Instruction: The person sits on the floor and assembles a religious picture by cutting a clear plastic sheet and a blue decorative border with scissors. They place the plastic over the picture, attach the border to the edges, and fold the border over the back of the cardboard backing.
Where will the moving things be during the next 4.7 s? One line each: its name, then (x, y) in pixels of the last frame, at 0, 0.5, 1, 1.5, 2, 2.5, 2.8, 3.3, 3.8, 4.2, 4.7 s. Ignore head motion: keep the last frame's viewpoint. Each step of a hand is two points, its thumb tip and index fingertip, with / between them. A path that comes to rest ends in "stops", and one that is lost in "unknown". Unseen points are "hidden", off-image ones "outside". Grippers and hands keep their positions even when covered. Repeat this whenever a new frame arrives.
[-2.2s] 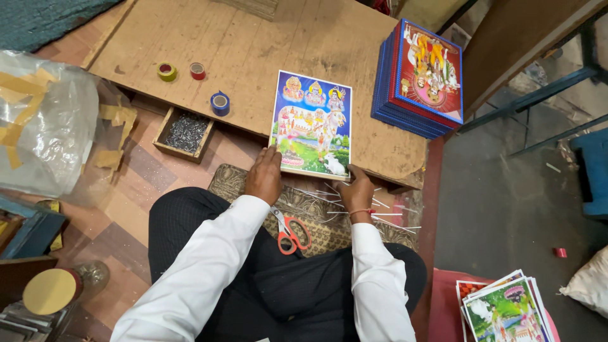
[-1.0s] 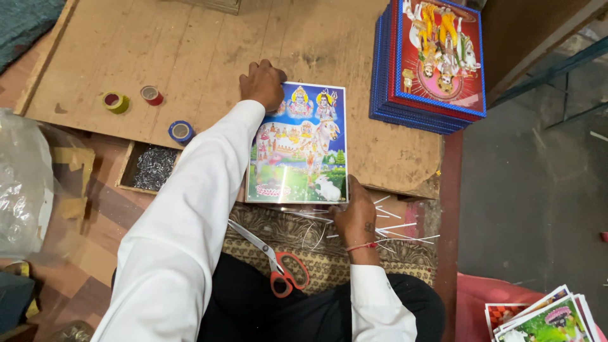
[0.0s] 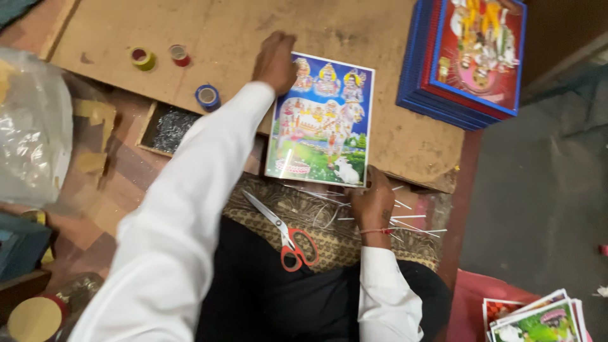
blue dotted border tape roll: (207, 96) (207, 96) (207, 96) (207, 96) (207, 96) (207, 96) (207, 96) (207, 95) (315, 212) (312, 216) (307, 203)
left hand: (295, 60)/(297, 34) (274, 176)/(280, 151) (284, 179)/(278, 153) (272, 176)/(266, 172) (276, 172)/(267, 168) (280, 169)/(269, 164) (283, 172)/(268, 165) (220, 106)/(209, 94) (306, 223)/(309, 213) (308, 225)/(308, 216) (310, 220)/(299, 211)
right hand: (350, 188)/(366, 166) (349, 186)/(361, 171) (350, 185)/(363, 170) (350, 185)/(365, 177) (347, 184)/(361, 170) (353, 178)/(365, 165) (356, 177)/(367, 163) (344, 220)/(343, 216) (351, 212)/(332, 210) (326, 219)/(325, 214) (331, 198)/(334, 200)

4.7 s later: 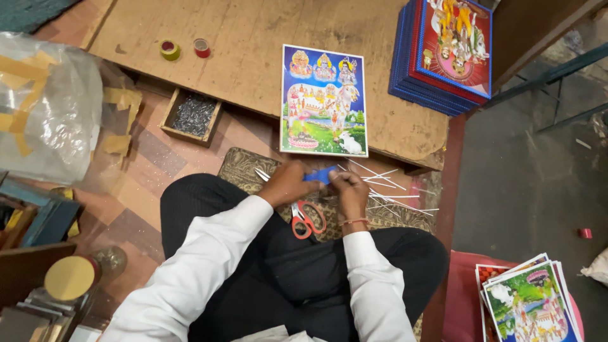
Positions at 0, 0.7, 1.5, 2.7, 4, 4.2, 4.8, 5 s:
blue dotted border tape roll: (314, 177) (265, 154) (267, 153) (268, 152) (273, 160) (273, 160) hidden hidden
left hand: (319, 187)/(308, 182) (283, 155)/(270, 150) (283, 155)/(275, 154) (283, 153)/(277, 155) (284, 153)/(284, 151) (284, 152)/(283, 151) (285, 148)/(276, 120) (313, 157)/(303, 127)
right hand: (335, 174)/(338, 176) (366, 164)/(366, 169) (366, 162)/(366, 167) (366, 159)/(365, 165) (316, 178)/(316, 149) (346, 174)/(357, 150) (348, 154)/(363, 138) (352, 154)/(361, 139)

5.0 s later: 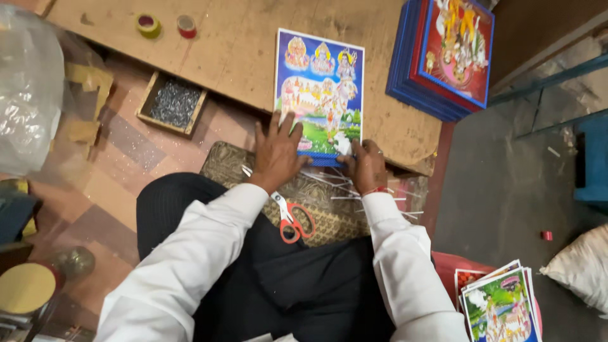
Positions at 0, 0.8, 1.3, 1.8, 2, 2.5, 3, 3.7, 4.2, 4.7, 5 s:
blue dotted border tape roll: hidden hidden hidden (272, 157) (270, 159) (268, 158) (267, 157) (268, 157) (249, 116) (238, 63) (235, 67)
orange-handled scissors: (286, 212) (286, 212) (286, 212) (286, 210) (297, 239) (318, 195) (279, 212) (280, 203) (283, 207) (291, 217) (291, 217)
left hand: (305, 158)/(297, 126) (307, 157)/(300, 127) (308, 140)/(296, 110) (277, 154)/(282, 136) (277, 152)/(278, 141) (276, 145)/(273, 141) (277, 141)/(270, 143) (277, 141)/(275, 143) (258, 119)/(250, 114) (255, 73)/(234, 47) (286, 119)/(281, 125)
right hand: (344, 156)/(354, 141) (362, 159)/(354, 142) (332, 184)/(334, 177) (289, 224)/(299, 208) (290, 253)/(295, 234) (318, 199)/(310, 197) (282, 217)/(267, 217) (277, 211)/(271, 205) (284, 224)/(288, 202) (325, 178)/(327, 176) (298, 155)/(316, 137)

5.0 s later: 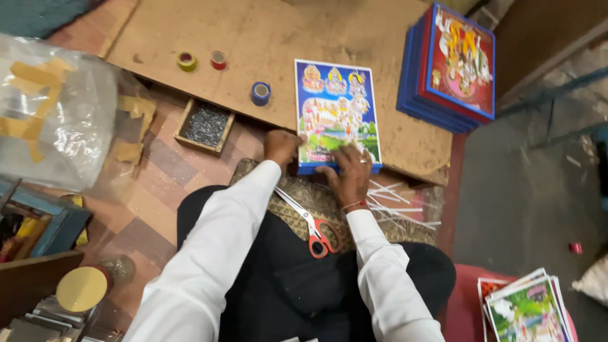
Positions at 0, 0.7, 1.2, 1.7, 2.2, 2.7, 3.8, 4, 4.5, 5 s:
deity and cow picture on cardboard backing: (336, 115) (337, 113) (383, 143) (402, 160) (371, 176) (367, 178) (378, 189) (382, 193) (366, 191) (367, 186)
left hand: (306, 136)/(302, 142) (314, 136)/(306, 139) (377, 166)/(376, 170) (389, 115)/(356, 88) (349, 144)/(339, 139) (347, 133)/(344, 144) (368, 188)/(386, 159) (366, 195)/(388, 165) (371, 169)/(371, 160) (341, 155)/(345, 146)
right hand: (318, 169)/(335, 151) (322, 167)/(333, 153) (369, 181)/(364, 178) (457, 186)/(452, 176) (425, 168)/(426, 166) (430, 170)/(424, 165) (397, 184)/(401, 168) (411, 191)/(414, 171) (399, 178)/(403, 169) (426, 183)/(426, 177)

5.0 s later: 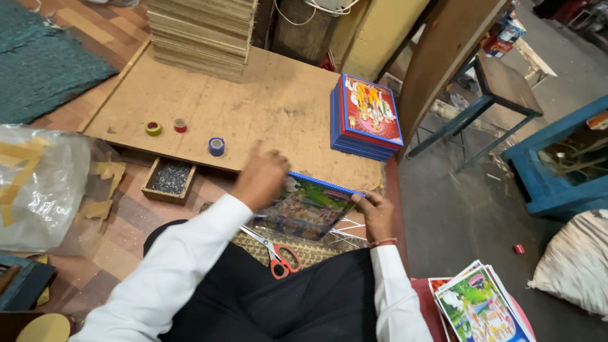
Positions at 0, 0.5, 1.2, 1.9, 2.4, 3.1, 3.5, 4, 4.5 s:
deity and cow picture on cardboard backing: (309, 205) (311, 208) (305, 203) (300, 165) (282, 158) stops
left hand: (280, 180)/(282, 172) (327, 192)/(325, 188) (280, 173)/(281, 169) (264, 136)/(268, 135) (259, 186)/(262, 186) (263, 192)/(254, 185) (257, 193)/(252, 188) (256, 186)/(248, 182) (255, 194)/(249, 183)
right hand: (355, 197)/(356, 193) (357, 199)/(358, 194) (367, 193)/(360, 187) (335, 200)/(327, 196) (318, 181)/(311, 184) (303, 193)/(299, 195) (320, 187)/(316, 190) (314, 193)/(317, 190) (313, 193)/(320, 189)

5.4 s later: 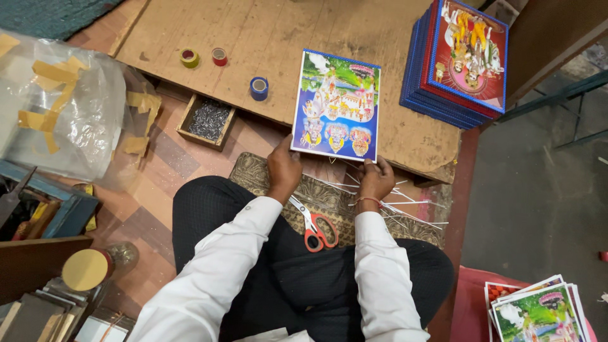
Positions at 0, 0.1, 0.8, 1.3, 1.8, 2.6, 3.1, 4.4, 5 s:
deity and cow picture on cardboard backing: (336, 105) (337, 105) (387, 78) (325, 128) (298, 120) (258, 100) (242, 89) (270, 116) (283, 129)
orange-handled scissors: (312, 224) (312, 224) (312, 224) (312, 224) (312, 224) (315, 225) (322, 265) (340, 244) (345, 246)
left hand: (297, 153)/(291, 134) (297, 152)/(287, 136) (354, 159)/(330, 121) (304, 177)/(313, 154) (304, 185)/(306, 155) (274, 165)/(276, 133) (279, 171)/(279, 140) (298, 192)/(296, 160) (300, 191)/(310, 169)
right hand: (367, 159)/(375, 154) (368, 157)/(379, 153) (380, 152)/(385, 143) (383, 194)/(365, 170) (381, 179)/(367, 165) (305, 226)/(308, 214) (328, 318)/(298, 241) (328, 267)/(323, 210) (352, 274)/(322, 219)

